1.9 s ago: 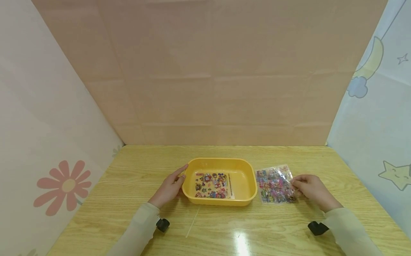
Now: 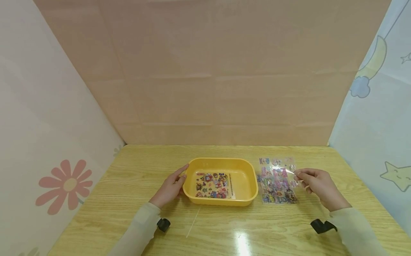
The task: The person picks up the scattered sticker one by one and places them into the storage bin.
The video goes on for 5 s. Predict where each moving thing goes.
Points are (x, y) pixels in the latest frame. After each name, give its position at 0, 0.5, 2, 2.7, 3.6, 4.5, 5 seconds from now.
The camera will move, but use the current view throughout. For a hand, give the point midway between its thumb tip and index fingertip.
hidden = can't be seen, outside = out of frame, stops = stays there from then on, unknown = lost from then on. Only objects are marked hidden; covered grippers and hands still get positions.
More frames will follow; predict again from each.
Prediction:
clear sticker sheet with pink characters: (278, 174) (273, 171) (257, 168) (243, 172) (235, 178) (231, 183) (231, 184)
right hand: (301, 174) (297, 171) (279, 168) (265, 169) (252, 173) (249, 177) (251, 177)

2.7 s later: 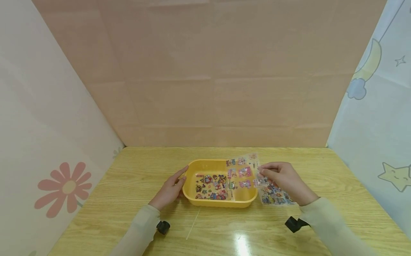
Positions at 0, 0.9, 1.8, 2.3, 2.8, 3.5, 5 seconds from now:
clear sticker sheet with pink characters: (243, 173) (235, 179) (231, 184) (231, 185) (231, 185) (226, 187) (226, 187)
right hand: (264, 170) (252, 174) (248, 178) (250, 178) (250, 180) (249, 182) (281, 183)

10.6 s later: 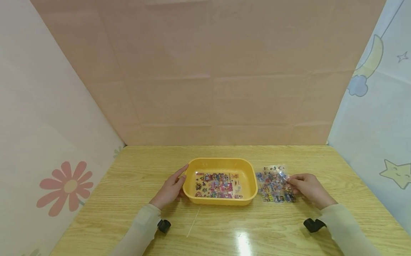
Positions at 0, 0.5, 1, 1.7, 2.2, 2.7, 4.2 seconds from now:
clear sticker sheet with small multicolored characters: (274, 181) (274, 179) (275, 176) (276, 171) (273, 169) (269, 168) (253, 172)
right hand: (293, 182) (294, 181) (296, 177) (297, 173) (295, 171) (291, 170) (272, 172)

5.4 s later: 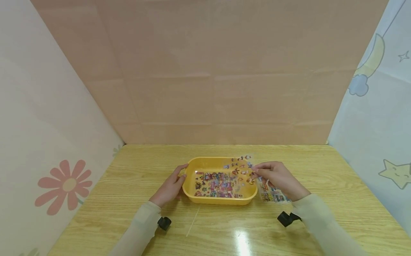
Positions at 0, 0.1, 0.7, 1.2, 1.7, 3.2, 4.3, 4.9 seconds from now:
clear sticker sheet with small multicolored characters: (239, 174) (238, 174) (234, 178) (230, 180) (229, 181) (224, 184) stops
right hand: (258, 171) (257, 171) (252, 173) (249, 174) (248, 174) (265, 175) (284, 184) (285, 185)

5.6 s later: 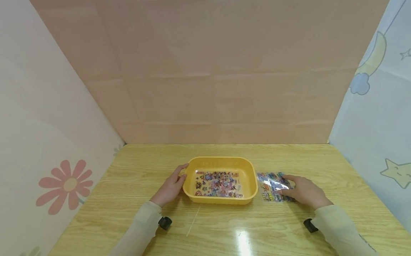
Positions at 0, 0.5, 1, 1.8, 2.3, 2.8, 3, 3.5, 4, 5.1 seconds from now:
clear sticker sheet with blue characters: (275, 186) (275, 186) (275, 186) (274, 185) (274, 183) (274, 181) (274, 180) (274, 179) (275, 176) (276, 174)
right hand: (286, 185) (285, 185) (290, 186) (294, 184) (294, 183) (296, 180) (296, 180) (297, 178) (297, 176) (298, 174)

